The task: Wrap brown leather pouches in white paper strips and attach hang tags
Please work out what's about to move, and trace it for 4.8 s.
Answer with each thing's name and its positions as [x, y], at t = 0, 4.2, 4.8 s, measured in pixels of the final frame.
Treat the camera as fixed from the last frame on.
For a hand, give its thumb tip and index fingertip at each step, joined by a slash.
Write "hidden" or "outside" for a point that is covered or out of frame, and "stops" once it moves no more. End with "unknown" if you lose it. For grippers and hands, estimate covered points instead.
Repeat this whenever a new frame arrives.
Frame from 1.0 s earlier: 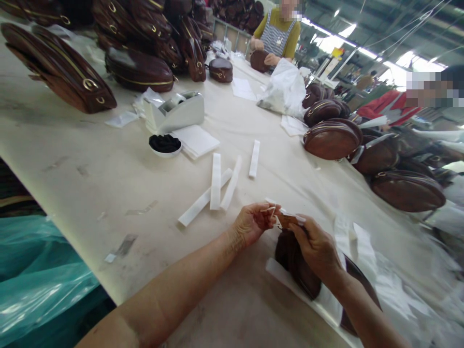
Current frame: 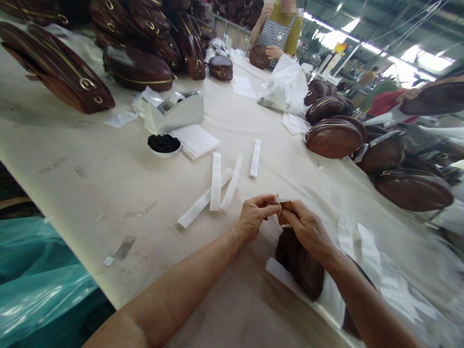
oval brown leather pouch: [336, 137] [346, 161] outside
left hand: [281, 208]/[280, 200] [329, 161]/[326, 148] outside/[350, 305]

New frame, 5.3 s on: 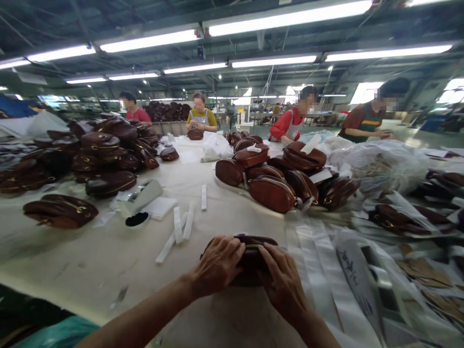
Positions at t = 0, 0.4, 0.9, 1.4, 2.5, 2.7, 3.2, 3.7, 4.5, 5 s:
oval brown leather pouch: [243, 259] [245, 253] [238, 244] [242, 237] [249, 249] [258, 264] [247, 245] [243, 248] [238, 247] [237, 247]
long translucent white paper strip: hidden hidden hidden hidden [287, 225] [287, 225] [287, 225] [305, 253] [291, 263] [271, 292]
left hand: [242, 266]/[247, 247] [241, 256]/[243, 255] [234, 232]/[232, 230] [236, 236]/[248, 228] [245, 247]/[247, 241] [256, 264]/[256, 256] [244, 241]/[243, 236] [238, 246]/[238, 238] [232, 235]/[231, 232] [242, 221]/[235, 229]
right hand: [264, 270]/[259, 250] [255, 259]/[252, 248] [253, 263]/[251, 246] [240, 263]/[245, 233] [299, 242]/[295, 241] [291, 255]/[285, 254] [302, 255]/[298, 257] [301, 230]/[304, 227] [288, 250]/[284, 252] [271, 265]/[265, 252]

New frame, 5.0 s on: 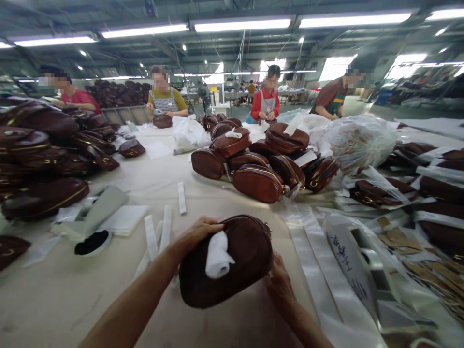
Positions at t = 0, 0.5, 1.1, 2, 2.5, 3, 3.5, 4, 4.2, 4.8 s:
oval brown leather pouch: [226, 261] [241, 256] [238, 262] [240, 261] [234, 247] [221, 250] [244, 251] [246, 251] [247, 253] [245, 257]
short folded white paper strip: [182, 198] [182, 198] [182, 198] [182, 198] [182, 198] [183, 202] [220, 223] [214, 231] [214, 236] [214, 236]
long translucent white paper strip: [270, 300] [262, 294] [235, 216] [235, 216] [235, 216] [235, 216] [235, 216] [235, 216] [235, 215] [231, 210]
left hand: [228, 228]/[222, 236] [237, 232]/[233, 235] [241, 236]/[238, 234] [240, 236]/[237, 235] [244, 237]/[240, 237] [232, 236]/[224, 233] [244, 233]/[240, 230] [246, 235]/[241, 232] [248, 237]/[242, 236] [246, 234]/[240, 236]
right hand: [266, 268]/[258, 253] [268, 322]/[259, 307] [254, 277]/[247, 258] [257, 277]/[246, 276] [221, 205]/[220, 203] [181, 206]/[184, 206] [231, 222]/[232, 224] [237, 227]/[241, 234] [237, 216]/[239, 214] [226, 212]/[232, 209]

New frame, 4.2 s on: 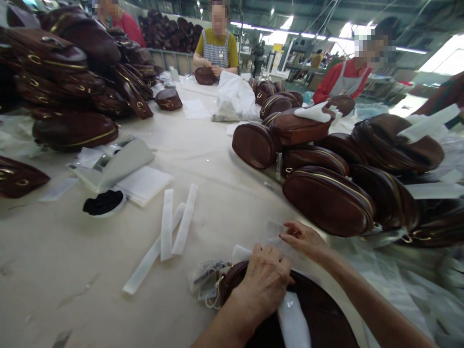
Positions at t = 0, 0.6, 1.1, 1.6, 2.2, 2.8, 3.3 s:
oval brown leather pouch: [290, 309] [287, 316] [288, 326] [282, 334] [284, 334] outside [285, 320]
long translucent white paper strip: [276, 232] [280, 232] [294, 256] [284, 291] [287, 315] [290, 337] [288, 303]
left hand: [295, 283]/[283, 273] [295, 278]/[280, 272] [285, 273]/[277, 264] [265, 265]/[278, 259] [289, 289]/[287, 282] outside outside/[299, 339]
right hand: [280, 237]/[280, 231] [274, 234]/[278, 228] [289, 257]/[295, 247] [296, 318]/[289, 309] outside/[276, 330] outside outside

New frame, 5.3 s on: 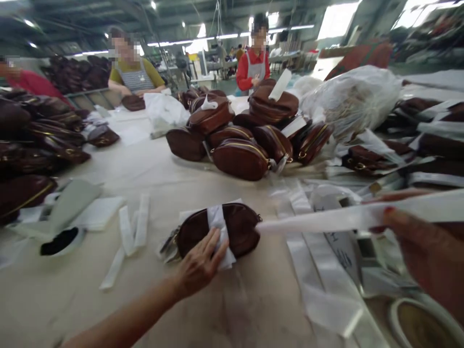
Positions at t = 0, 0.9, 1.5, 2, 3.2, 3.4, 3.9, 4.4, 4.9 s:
long translucent white paper strip: [216, 220] [215, 223] [211, 228] [212, 228] [209, 231] [212, 231] [213, 234] stops
folded white paper strip: [362, 216] [239, 266] [193, 281] stops
left hand: [213, 258]/[228, 242] [212, 260]/[226, 240] [212, 262]/[221, 247] [210, 262]/[222, 251] [210, 261]/[218, 249] [212, 264]/[220, 255] [212, 270]/[222, 261] [218, 272]/[221, 261] [220, 268]/[224, 260]
right hand: [378, 214]/[378, 201] [244, 256]/[245, 254] [225, 270]/[209, 264] [231, 234]/[217, 232] [224, 251]/[212, 254] [228, 253]/[215, 251] [242, 308]/[228, 294] [231, 279]/[215, 268] [259, 317]/[236, 297]

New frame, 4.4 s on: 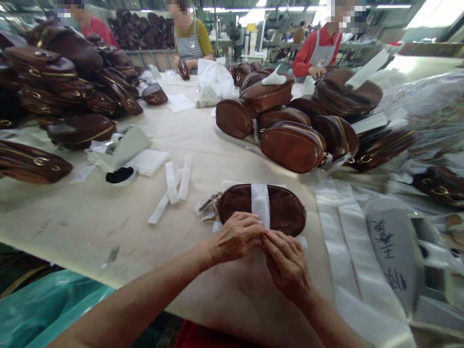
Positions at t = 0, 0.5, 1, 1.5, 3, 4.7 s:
left hand: [262, 241]/[265, 232] [263, 238]/[267, 232] [261, 239]/[267, 233] [260, 238]/[267, 233] [259, 231]/[268, 224] [258, 232]/[268, 223]
right hand: [272, 252]/[262, 236] [289, 293]/[270, 269] [280, 281]/[262, 274] [285, 265]/[264, 266] [331, 214]/[337, 207] [307, 243]/[321, 256]

